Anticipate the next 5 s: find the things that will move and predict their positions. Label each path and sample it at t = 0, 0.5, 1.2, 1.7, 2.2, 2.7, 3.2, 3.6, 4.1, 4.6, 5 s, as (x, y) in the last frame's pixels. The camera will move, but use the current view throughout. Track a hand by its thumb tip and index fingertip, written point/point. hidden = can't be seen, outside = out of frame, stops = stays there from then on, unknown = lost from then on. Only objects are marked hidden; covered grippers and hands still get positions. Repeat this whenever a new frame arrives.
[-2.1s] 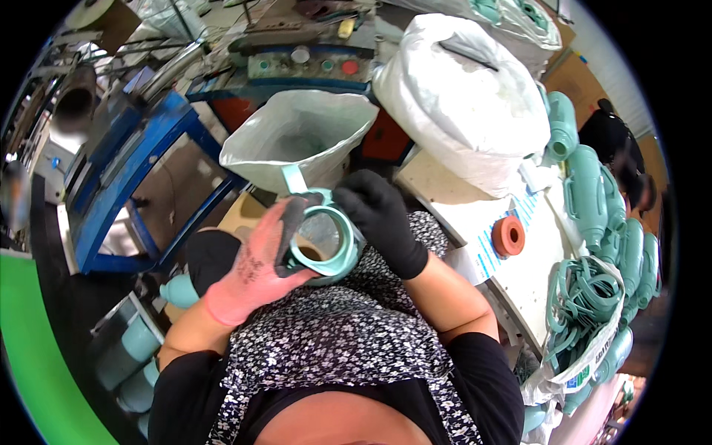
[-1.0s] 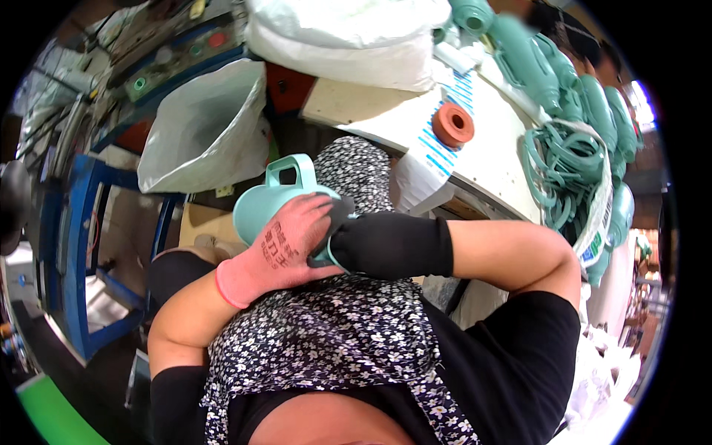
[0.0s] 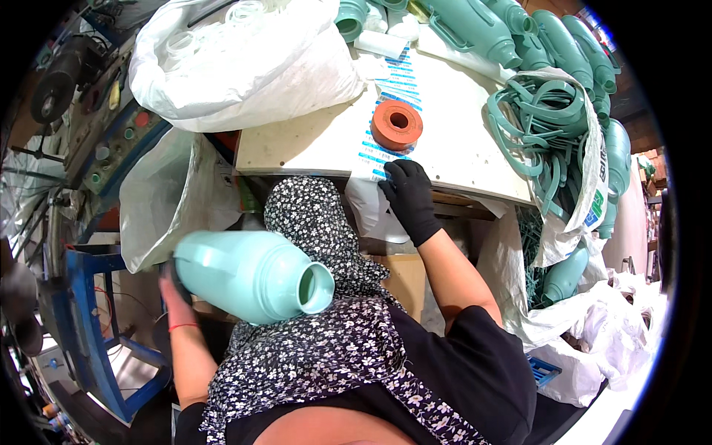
mint green thermos shell: (250, 276) (194, 260) (174, 290) (141, 256) (207, 305) (213, 274) (216, 272) (202, 289) (176, 354) stops
mint green arched carry handle: hidden hidden hidden hidden hidden hidden (424, 136) (341, 132) (88, 186) (99, 209) (105, 211)
blue and white barcode sticker: hidden hidden (155, 243) (124, 292) hidden hidden hidden hidden hidden hidden hidden
left hand: (173, 254)/(179, 247) (100, 218)/(96, 203) (107, 220)/(100, 197) (91, 329)/(78, 313) (213, 325)/(155, 273) (182, 292)/(136, 256) (188, 298)/(138, 258) (176, 319)/(128, 291) (221, 402)/(139, 388) (238, 408)/(168, 406) (240, 404)/(177, 402)
right hand: (388, 182)/(392, 169) (390, 179)/(395, 174) (153, 249)/(132, 197) (262, 219)/(250, 217) (221, 310)/(205, 298) (508, 166)/(507, 157) (435, 113)/(427, 106) (502, 71)/(504, 71) (169, 231)/(158, 237) (174, 247)/(178, 249) (182, 249)/(183, 259)

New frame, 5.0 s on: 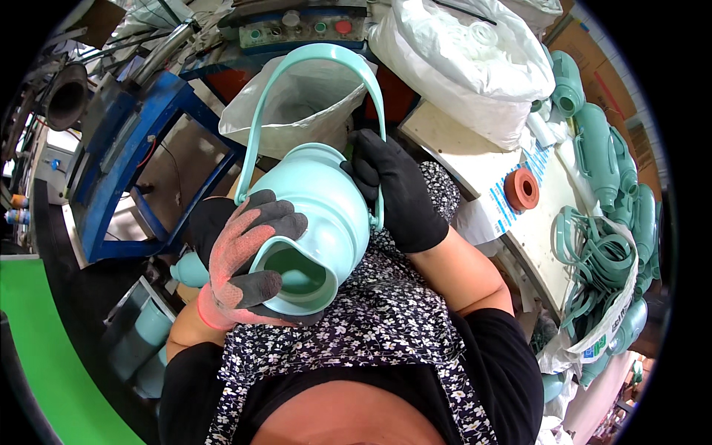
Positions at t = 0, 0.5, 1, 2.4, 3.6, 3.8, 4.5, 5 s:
mint green thermos shell: (311, 222) (313, 213) (342, 214) (501, 16) (581, 55) (629, 128) (639, 189) (639, 189)
mint green thermos shell: (597, 154) (597, 154) (597, 154) (597, 154) (597, 154) (597, 154) (593, 154) (595, 128)
mint green arched carry handle: (323, 51) (285, 35) (301, 78) outside (608, 72) (649, 143) (651, 195) (651, 195)
blue and white barcode sticker: hidden hidden hidden (454, 6) (555, 22) hidden hidden hidden
left hand: (317, 314)/(288, 265) (298, 294)/(269, 187) (282, 166)/(293, 163) (175, 221)/(174, 213) (247, 141)/(243, 126) (264, 123)/(261, 111) (279, 129)/(274, 112) (270, 140)/(265, 125)
right hand: (367, 140)/(352, 148) (362, 128)/(354, 111) (388, 141)/(370, 131) (564, 74)/(564, 67) (602, 108)/(601, 112) (635, 174)/(635, 175) (591, 202)/(601, 203) (575, 120)/(578, 125)

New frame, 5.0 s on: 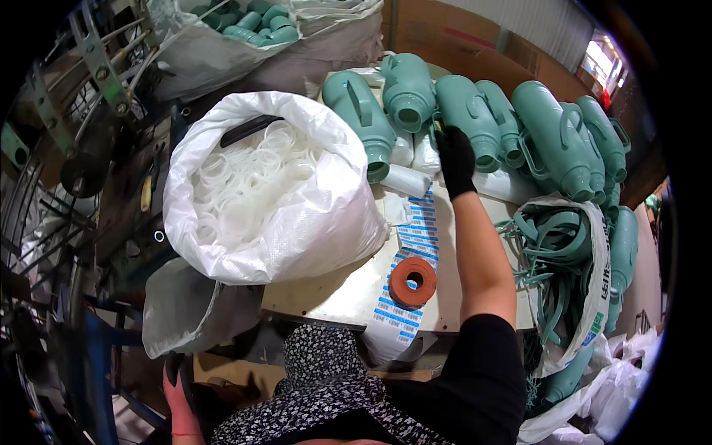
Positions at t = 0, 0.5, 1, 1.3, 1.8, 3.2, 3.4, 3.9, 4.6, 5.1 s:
mint green thermos shell: hidden hidden outside outside outside outside (91, 429) (84, 422) outside outside
mint green thermos shell: (407, 91) (392, 98) hidden hidden hidden (413, 117) stops
left hand: (181, 366)/(172, 351) (156, 414)/(146, 408) outside outside outside (218, 438)/(177, 410) (138, 389)/(108, 374) (122, 410)/(92, 402) (241, 432)/(206, 399) (294, 441)/(280, 408)
right hand: (440, 133)/(447, 134) (434, 124)/(435, 118) (263, 297)/(249, 284) (238, 361)/(226, 355) (204, 399)/(192, 398) outside (197, 220)/(192, 216) (286, 144)/(284, 136) (243, 412)/(226, 402) (306, 438)/(295, 434)

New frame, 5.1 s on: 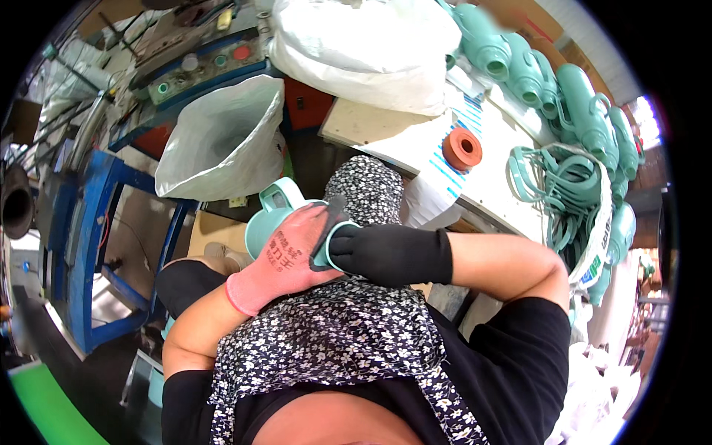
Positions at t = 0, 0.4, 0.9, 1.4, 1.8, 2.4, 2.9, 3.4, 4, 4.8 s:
mint green thermos shell: (284, 228) (296, 224) (293, 246) (252, 196) (309, 182) (282, 191) (284, 217) (324, 196) (236, 235) (280, 245)
mint green arched carry handle: hidden hidden hidden hidden hidden hidden hidden (365, 136) (231, 10) (189, 161)
blue and white barcode sticker: hidden hidden hidden hidden (324, 145) (193, 212) hidden hidden hidden hidden
left hand: (341, 272)/(343, 216) (344, 272)/(359, 223) (235, 209)/(236, 205) (172, 130)/(172, 117) (276, 101)/(268, 85) (174, 215)/(164, 201) (282, 239)/(250, 177) (328, 224)/(314, 157) (240, 291)/(158, 238) (226, 227)/(234, 218)
right hand: (355, 270)/(343, 264) (360, 274)/(358, 269) (446, 211)/(450, 201) (455, 205)/(456, 196) (325, 149)/(321, 104) (383, 178)/(390, 142) (436, 156)/(442, 139) (381, 211)/(387, 156) (307, 103)/(283, 105) (310, 162)/(296, 158)

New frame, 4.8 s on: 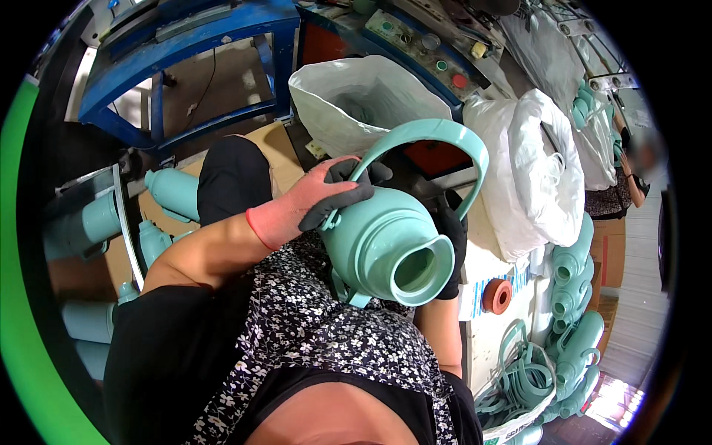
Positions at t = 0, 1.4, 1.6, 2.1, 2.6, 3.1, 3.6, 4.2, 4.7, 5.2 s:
mint green thermos shell: (384, 243) (567, 250) (603, 282) stops
mint green arched carry handle: (432, 129) hidden (616, 296) (617, 285) stops
white sack of plastic rings: (528, 172) (528, 172) (528, 172) (530, 168) (537, 147) (528, 162) stops
black smartphone: (550, 139) (550, 139) (550, 139) (550, 139) (550, 139) (550, 139) (511, 126) (547, 161) (451, 47) hidden
left hand: (367, 187)/(373, 185) (487, 137)/(503, 106) (515, 116)/(517, 91) (500, 129)/(492, 100) (470, 151)/(463, 124) (471, 149)/(459, 123) (488, 153)/(479, 127) (476, 155)/(462, 126) (343, 131)/(339, 98) (187, 308)/(172, 299)
right hand: (443, 210)/(433, 194) (553, 346)/(559, 337) (590, 329)/(581, 333) (563, 173)/(578, 174) (596, 130)/(600, 125) (557, 140)/(568, 129) (510, 145)/(520, 142) (571, 170)/(569, 166) (473, 59)/(463, 54) (335, 28)/(337, 26)

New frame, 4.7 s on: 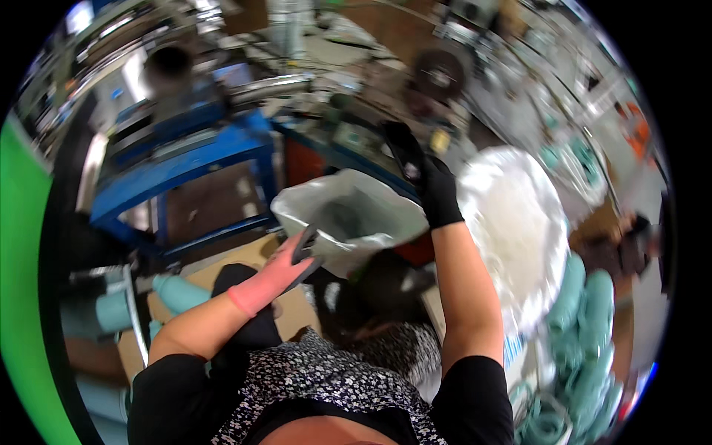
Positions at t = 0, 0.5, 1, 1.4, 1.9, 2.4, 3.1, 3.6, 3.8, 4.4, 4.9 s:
mint green thermos shell: hidden (102, 394) (108, 399) (141, 333) (247, 322) (318, 340) (394, 359) (396, 211) (384, 187) (372, 369) (398, 374)
left hand: (313, 260)/(308, 227) (193, 402)/(179, 393) (114, 408)/(114, 401) (156, 379)/(149, 364) (207, 330)/(221, 324) (255, 337)/(255, 317) (337, 358)/(358, 313) (358, 212)/(363, 196) (336, 210)/(331, 188) (349, 387)/(377, 349) (360, 411)/(396, 390)
right hand: (424, 160)/(416, 156) (305, 145)/(308, 142) (310, 168)/(311, 155) (320, 244)/(316, 222) (426, 299)/(439, 275) (437, 341)/(428, 346) (332, 364)/(346, 347) (469, 241)/(474, 242) (477, 242)/(481, 245) (360, 393)/(358, 384) (365, 408)/(367, 404)

